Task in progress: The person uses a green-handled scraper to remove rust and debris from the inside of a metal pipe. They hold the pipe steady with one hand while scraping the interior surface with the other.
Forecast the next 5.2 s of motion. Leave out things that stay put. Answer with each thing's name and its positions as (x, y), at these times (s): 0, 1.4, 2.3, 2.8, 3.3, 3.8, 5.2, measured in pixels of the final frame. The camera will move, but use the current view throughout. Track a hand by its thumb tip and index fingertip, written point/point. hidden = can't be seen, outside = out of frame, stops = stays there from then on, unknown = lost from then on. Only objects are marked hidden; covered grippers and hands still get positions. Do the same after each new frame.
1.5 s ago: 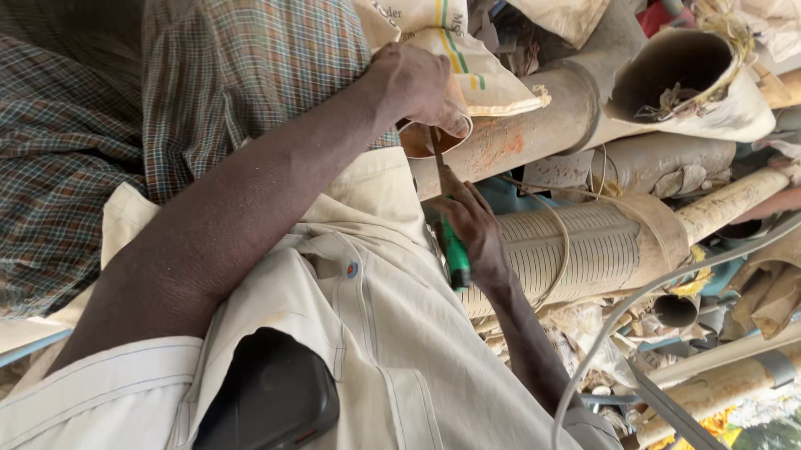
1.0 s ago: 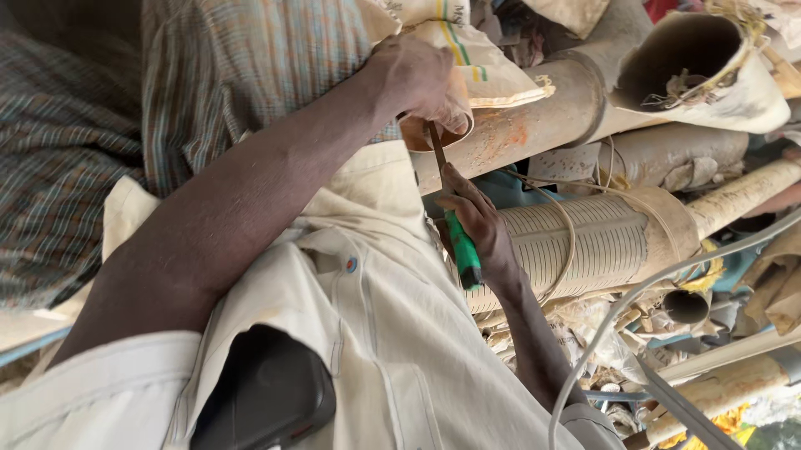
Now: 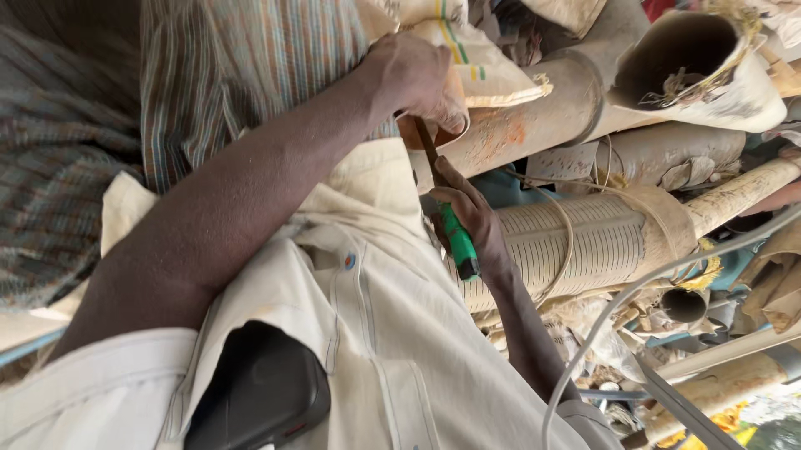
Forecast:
left hand: (428, 114)/(420, 59) (466, 128)/(435, 56) (463, 125)/(432, 64) (457, 124)/(424, 67) (459, 121)/(428, 60) (462, 117)/(421, 74) (459, 125)/(432, 49)
right hand: (431, 233)/(434, 196) (445, 214)/(452, 191) (437, 225)/(434, 186) (471, 215)/(448, 171) (447, 212)/(435, 189) (450, 219)/(454, 162) (437, 211)/(443, 191)

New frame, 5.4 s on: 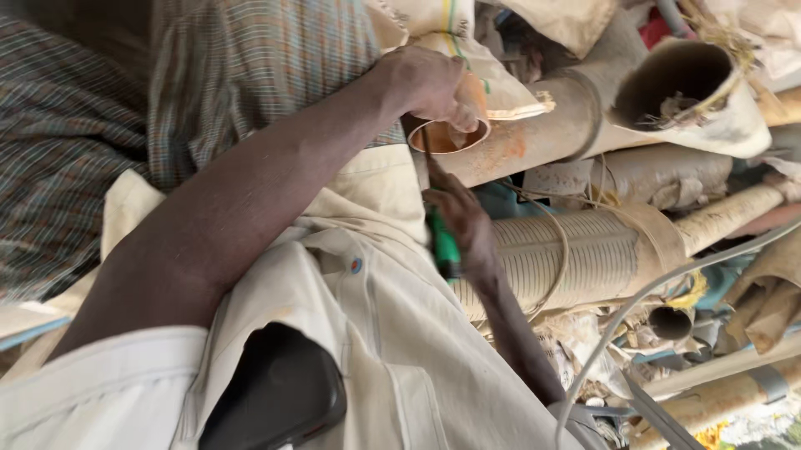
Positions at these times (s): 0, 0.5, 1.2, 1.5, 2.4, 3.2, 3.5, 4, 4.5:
green-handled scraper: (436, 206) (428, 207) (446, 206) (444, 209) (452, 225) (456, 214) (475, 216) (490, 205) (489, 200)
left hand: (468, 131)/(442, 71) (468, 142)/(440, 71) (467, 139)/(438, 71) (471, 134)/(442, 60) (463, 142)/(442, 75) (452, 149)/(438, 79) (446, 142)/(440, 70) (435, 139)/(430, 83) (434, 138)/(419, 92)
right hand: (428, 202)/(423, 189) (424, 199)/(424, 199) (433, 221)/(434, 205) (433, 221)/(436, 208) (444, 245)/(451, 230) (441, 229)/(454, 212) (460, 224)/(473, 210) (472, 206)/(485, 192) (474, 204)/(484, 188)

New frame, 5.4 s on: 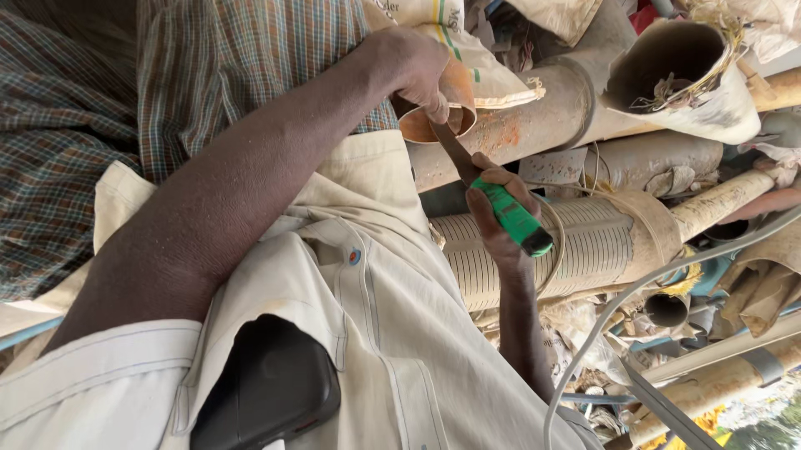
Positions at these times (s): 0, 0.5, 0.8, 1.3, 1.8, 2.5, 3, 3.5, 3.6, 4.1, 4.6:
green-handled scraper: (481, 185) (465, 184) (470, 191) (462, 194) (454, 201) (480, 205) (470, 193) (463, 204) (444, 204) (457, 203) (447, 206)
left hand: (439, 126)/(415, 91) (442, 126)/(422, 86) (446, 123)/(422, 89) (448, 127)/(423, 92) (455, 126)/(424, 93) (459, 135)/(426, 90) (443, 129)/(429, 82) (430, 126)/(428, 76) (426, 128)/(425, 77) (427, 131)/(427, 77) (430, 130)/(416, 93)
right hand: (466, 188)/(475, 174) (454, 186)/(463, 174) (457, 193)/(470, 181) (452, 201)/(463, 186) (444, 232)/(446, 200) (467, 207)/(480, 194) (457, 197)/(471, 181) (452, 214)/(463, 194) (428, 211)/(440, 194) (451, 211)/(454, 194) (431, 216)/(441, 198)

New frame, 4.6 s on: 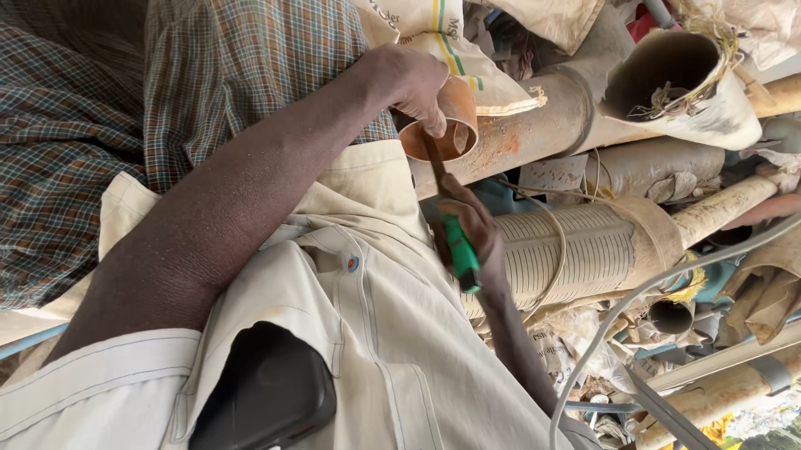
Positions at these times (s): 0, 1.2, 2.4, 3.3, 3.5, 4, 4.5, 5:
green-handled scraper: (448, 211) (445, 211) (444, 218) (440, 213) (472, 210) (464, 204) (458, 203) (448, 201)
left hand: (431, 136)/(418, 99) (439, 139)/(427, 94) (427, 146)/(431, 71) (422, 145)/(419, 85) (416, 147)/(428, 68) (401, 154)/(451, 65) stops
right hand: (433, 221)/(443, 203) (436, 221)/(437, 200) (436, 228)/(443, 215) (425, 229)/(438, 214) (455, 220)/(466, 206) (447, 211)/(461, 198) (442, 211)/(458, 197) (432, 211)/(446, 200)

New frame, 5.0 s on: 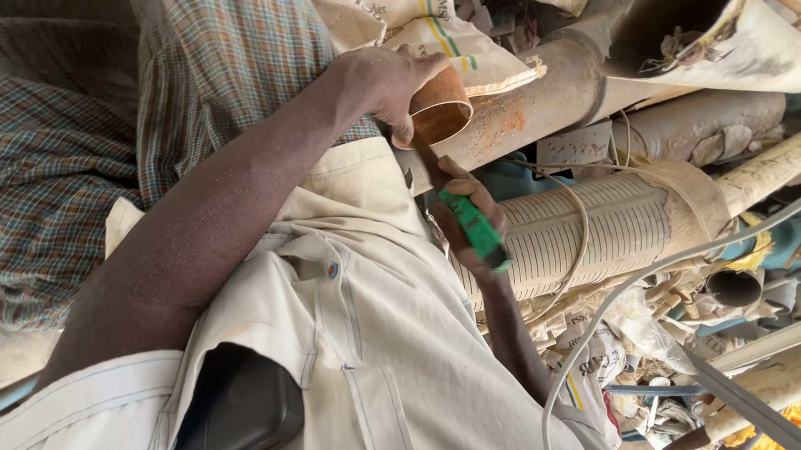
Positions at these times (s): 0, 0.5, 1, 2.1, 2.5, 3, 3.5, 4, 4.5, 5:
green-handled scraper: (449, 195) (438, 198) (429, 202) (429, 198) (469, 187) (460, 196) (455, 193) (448, 190) (438, 195) (452, 194)
left hand: (395, 149)/(438, 52) (422, 135)/(430, 48) (435, 120)/(420, 53) (425, 130)/(428, 37) (428, 131)/(429, 42) (442, 118)/(434, 40) stops
right hand: (435, 207)/(446, 194) (417, 206)/(433, 194) (419, 207)/(427, 193) (415, 201)/(427, 191) (445, 195)/(459, 181) (445, 203)/(454, 184) (438, 200)/(450, 186) (436, 199)/(445, 184) (420, 203)/(433, 185) (437, 209)/(443, 186)

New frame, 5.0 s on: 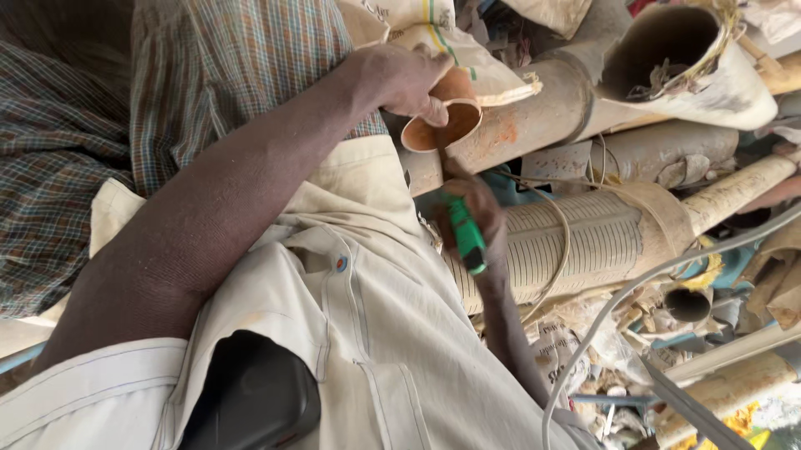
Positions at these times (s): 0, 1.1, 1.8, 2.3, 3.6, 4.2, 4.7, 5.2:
green-handled scraper: (454, 199) (482, 194) (456, 196) (480, 198) (466, 203) (453, 196) (478, 199) (468, 201)
left hand: (443, 126)/(442, 53) (431, 132)/(443, 53) (425, 138)/(429, 60) (437, 139)/(435, 64) (429, 134)/(435, 52) (416, 143)/(437, 49) (411, 136)/(439, 55) (403, 138)/(433, 49)
right hand: (439, 212)/(447, 190) (465, 201)/(480, 188) (442, 205)/(455, 192) (458, 206)/(471, 193) (452, 209)/(465, 199) (435, 210)/(453, 193) (459, 201)/(472, 189) (452, 204)/(467, 191)

